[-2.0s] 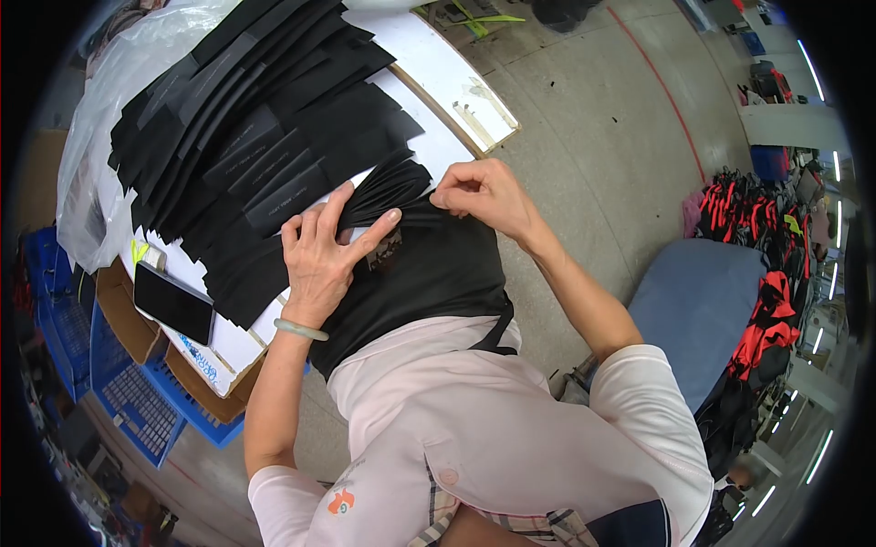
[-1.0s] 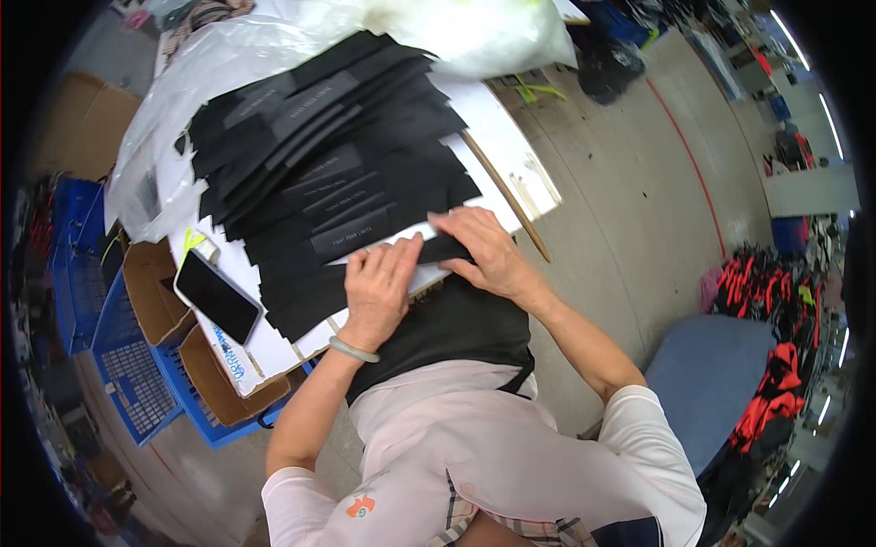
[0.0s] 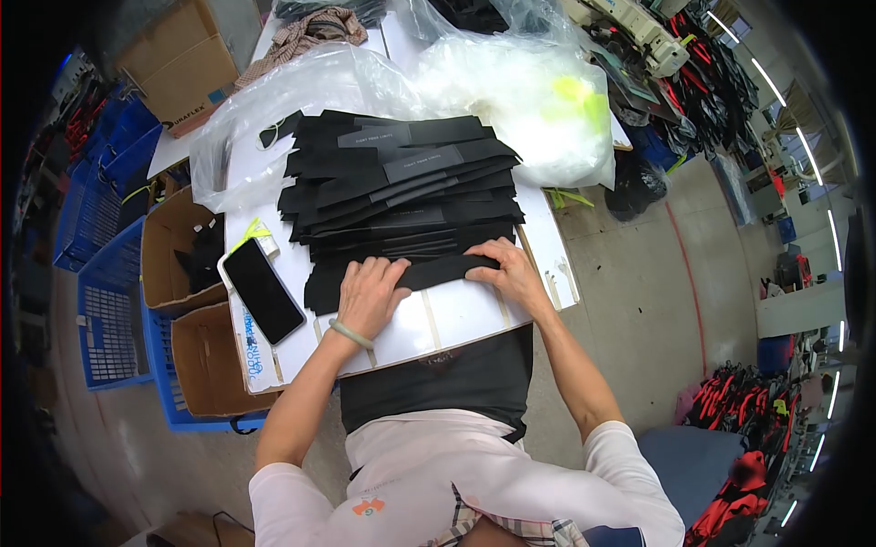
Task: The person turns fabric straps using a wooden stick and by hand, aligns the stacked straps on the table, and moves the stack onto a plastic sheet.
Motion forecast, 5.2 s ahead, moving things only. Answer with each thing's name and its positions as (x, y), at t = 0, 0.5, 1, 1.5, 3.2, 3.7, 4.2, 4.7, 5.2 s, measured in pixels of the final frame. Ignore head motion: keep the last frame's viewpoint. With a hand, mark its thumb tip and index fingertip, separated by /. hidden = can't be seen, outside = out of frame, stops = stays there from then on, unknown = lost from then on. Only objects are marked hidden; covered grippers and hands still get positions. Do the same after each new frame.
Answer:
stack of plain black fabric straps: (424, 273) (432, 304) (441, 272) (484, 97) (467, 132) stops
small black fabric label sleeve: (276, 131) (276, 131) (276, 131) (276, 131) (294, 134) (277, 107) (313, 125) (399, 172) (456, 250)
left hand: (408, 292)/(404, 265) (392, 324)/(388, 294) (370, 265)/(373, 220) (409, 32)/(397, 15) (283, 135)/(281, 125) (273, 106)/(259, 108) unknown
right hand: (471, 276)/(471, 258) (488, 300)/(491, 284) (525, 267)/(521, 257) (545, 132)/(544, 147) (559, 182)/(550, 183) unknown

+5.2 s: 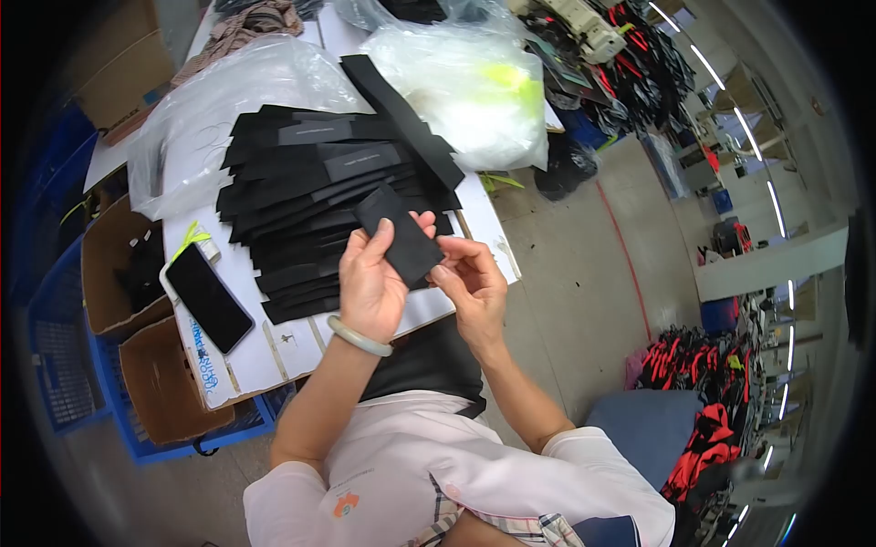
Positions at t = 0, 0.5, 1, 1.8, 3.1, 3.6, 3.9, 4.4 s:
small black fabric label sleeve: (401, 237) (407, 231) (447, 221) (422, 291) (436, 225) (442, 302) (449, 276) (456, 254)
left hand: (385, 219)/(394, 218) (394, 221)/(400, 213) (458, 264)/(445, 236) (195, 200)/(194, 202) (409, 250)/(414, 242) (438, 275)/(435, 279) (449, 277)/(448, 281) (456, 265)/(461, 272)
right hand: (431, 273)/(439, 243) (436, 255)/(443, 234) (479, 255)/(476, 240) (459, 276)/(462, 280) (438, 257)/(439, 245) (459, 272)/(473, 285) (465, 269)/(467, 283) (473, 266)/(486, 247)

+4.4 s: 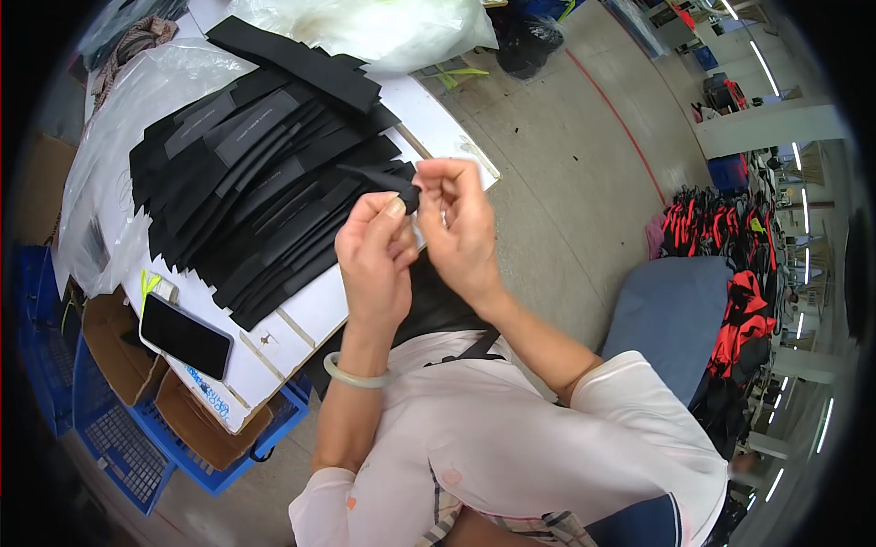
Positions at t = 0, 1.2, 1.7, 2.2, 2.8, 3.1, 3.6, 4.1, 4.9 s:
small black fabric label sleeve: (390, 187) (364, 213) (374, 222) (368, 228) (380, 202) (390, 211) (389, 235) (389, 254) (349, 273)
left hand: (390, 204)/(399, 210) (338, 206)/(350, 237) (358, 227)/(360, 210) (360, 232)/(359, 219) (362, 235)/(369, 200) (362, 240)/(365, 205) (359, 264)/(380, 233) (358, 264)/(377, 233) (289, 242)/(334, 259)
right hand: (416, 195)/(424, 166) (392, 208)/(375, 169) (386, 213)/(367, 179) (381, 230)/(377, 201) (415, 195)/(411, 176) (415, 200)/(409, 183) (423, 223)/(415, 215) (395, 235)/(404, 248) (357, 269)/(361, 317)

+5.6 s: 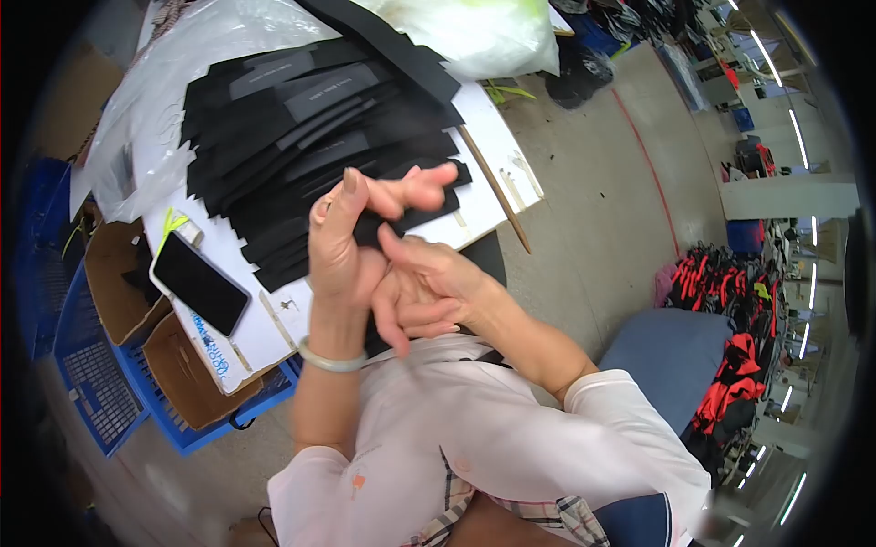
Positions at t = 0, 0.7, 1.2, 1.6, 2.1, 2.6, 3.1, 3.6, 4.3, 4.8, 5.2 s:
small black fabric label sleeve: (372, 228) (396, 253) (401, 246) (345, 248) (369, 247) (364, 249) (305, 205) (314, 197) (337, 195) (406, 186) (365, 168)
wooden stick: (493, 186) (493, 186) (493, 186) (493, 186) (493, 186) (493, 186) (493, 186) (493, 186) (493, 186) (488, 153) (478, 270)
left hand: (339, 174)/(383, 222) (366, 202)/(371, 182) (361, 201)/(365, 178) (338, 195)/(373, 213) (329, 199)/(355, 142) (348, 198)/(376, 168) (327, 182)/(362, 186) (322, 175)/(364, 192) (360, 161)/(368, 206) (386, 126)/(405, 174) (351, 115)/(368, 150)
right hand: (389, 219)/(393, 321) (390, 267)/(399, 309) (400, 261)/(400, 270) (365, 264)/(349, 271) (399, 226)/(396, 250) (384, 267)/(377, 250) (369, 268)/(339, 228) (368, 270)/(346, 238) (382, 252)/(378, 235) (518, 238)/(519, 214) (566, 350)/(561, 333)

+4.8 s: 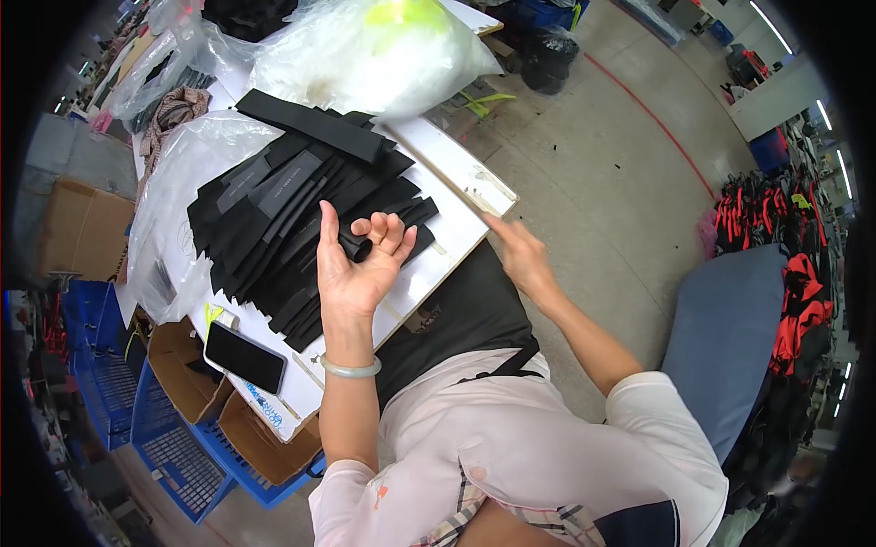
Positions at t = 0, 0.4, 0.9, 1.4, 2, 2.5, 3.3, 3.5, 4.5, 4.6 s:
small black fabric label sleeve: (352, 245) (318, 242) (239, 256) (142, 279) (160, 269) (131, 341) (265, 249) (286, 245) (367, 263) (379, 267)
wooden stick: (445, 179) (454, 291) (370, 303) (304, 277) (206, 237) (275, 289) (321, 265) (327, 253) (426, 169) (439, 188)
left hand: (321, 204)/(345, 237) (295, 205)/(312, 228) (254, 227)/(279, 266) (147, 243)/(183, 292) (175, 252)/(210, 302) (96, 300)/(128, 329) (218, 243)/(262, 223) (244, 222)/(275, 237) (351, 221)/(367, 260) (359, 224)/(381, 263)
right hand: (498, 247)/(491, 224) (563, 343)/(553, 328) (465, 355)/(446, 328) (410, 330)/(383, 305) (310, 334)/(287, 306) (415, 308)/(378, 290) (420, 328)/(393, 311) (414, 314)/(403, 320) (445, 195)/(444, 175) (407, 214)/(405, 204)

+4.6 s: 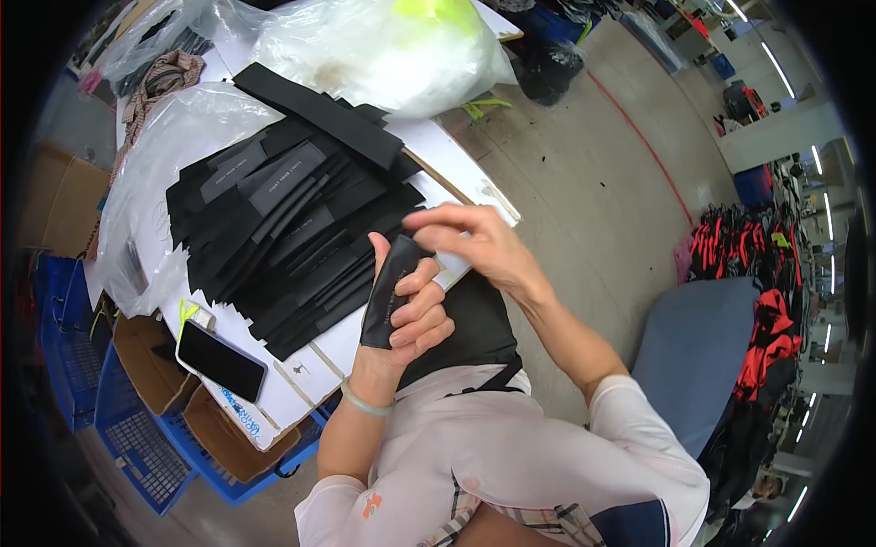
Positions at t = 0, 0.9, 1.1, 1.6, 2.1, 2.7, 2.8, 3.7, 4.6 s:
small black fabric label sleeve: (391, 291) (334, 276) (306, 253) (313, 237) (380, 278) (336, 292) (339, 292) (301, 286) (302, 278)
single black fabric strap: hidden (289, 100) (298, 107) (423, 252) (432, 295) (435, 304) (436, 309) (393, 325) (370, 332)
left hand: (370, 238)/(397, 290) (356, 275)/(359, 261) (320, 242)/(334, 226) (318, 214)/(341, 197) (404, 276)/(404, 275) (326, 260)/(351, 262) (329, 261)/(351, 264) (324, 272)/(324, 260) (319, 269)/(348, 267)
right hand: (427, 237)/(422, 222) (302, 117)/(316, 96) (302, 100)/(317, 81) (483, 299)/(480, 271) (421, 312)/(425, 274) (413, 316)/(409, 303) (409, 317)/(405, 304) (385, 341)/(367, 311) (376, 338)/(372, 314)

